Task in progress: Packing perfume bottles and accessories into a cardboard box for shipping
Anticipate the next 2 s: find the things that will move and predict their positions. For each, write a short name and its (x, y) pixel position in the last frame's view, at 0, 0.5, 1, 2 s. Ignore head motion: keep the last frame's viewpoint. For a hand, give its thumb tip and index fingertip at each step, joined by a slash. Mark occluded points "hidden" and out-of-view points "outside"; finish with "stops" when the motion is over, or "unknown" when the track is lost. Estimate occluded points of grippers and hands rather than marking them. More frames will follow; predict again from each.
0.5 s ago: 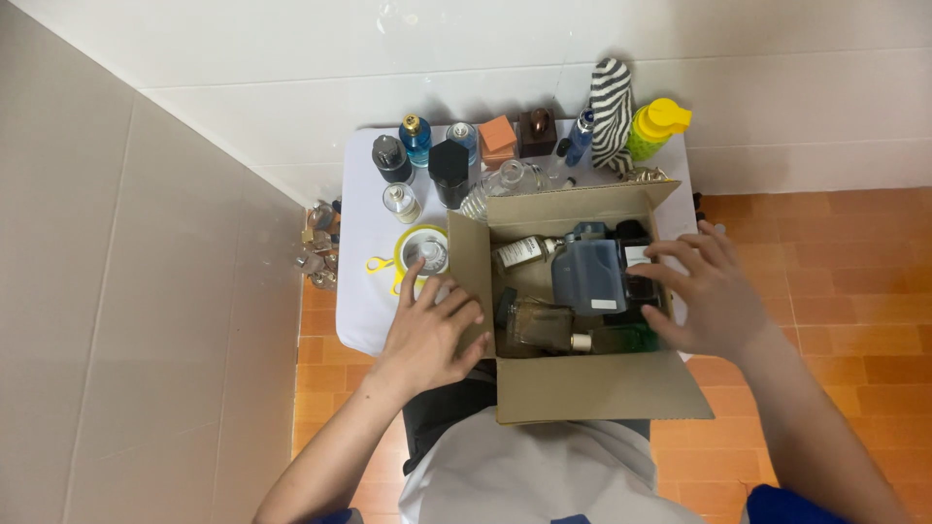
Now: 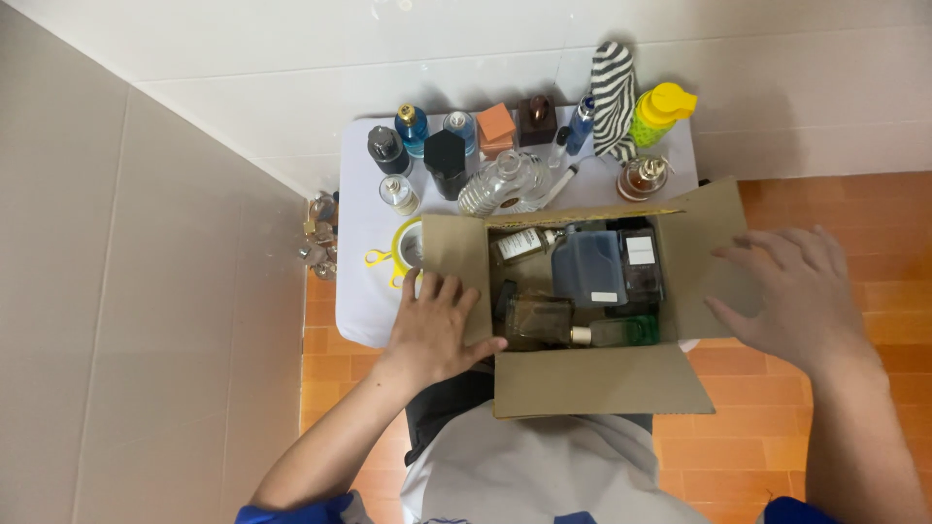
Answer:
left hand: (504, 341)/(471, 298) (510, 389)/(495, 296) (546, 334)/(531, 290) (606, 291)/(586, 214)
right hand: (711, 303)/(717, 255) (689, 318)/(713, 255) (693, 290)/(710, 239) (600, 113)/(623, 58)

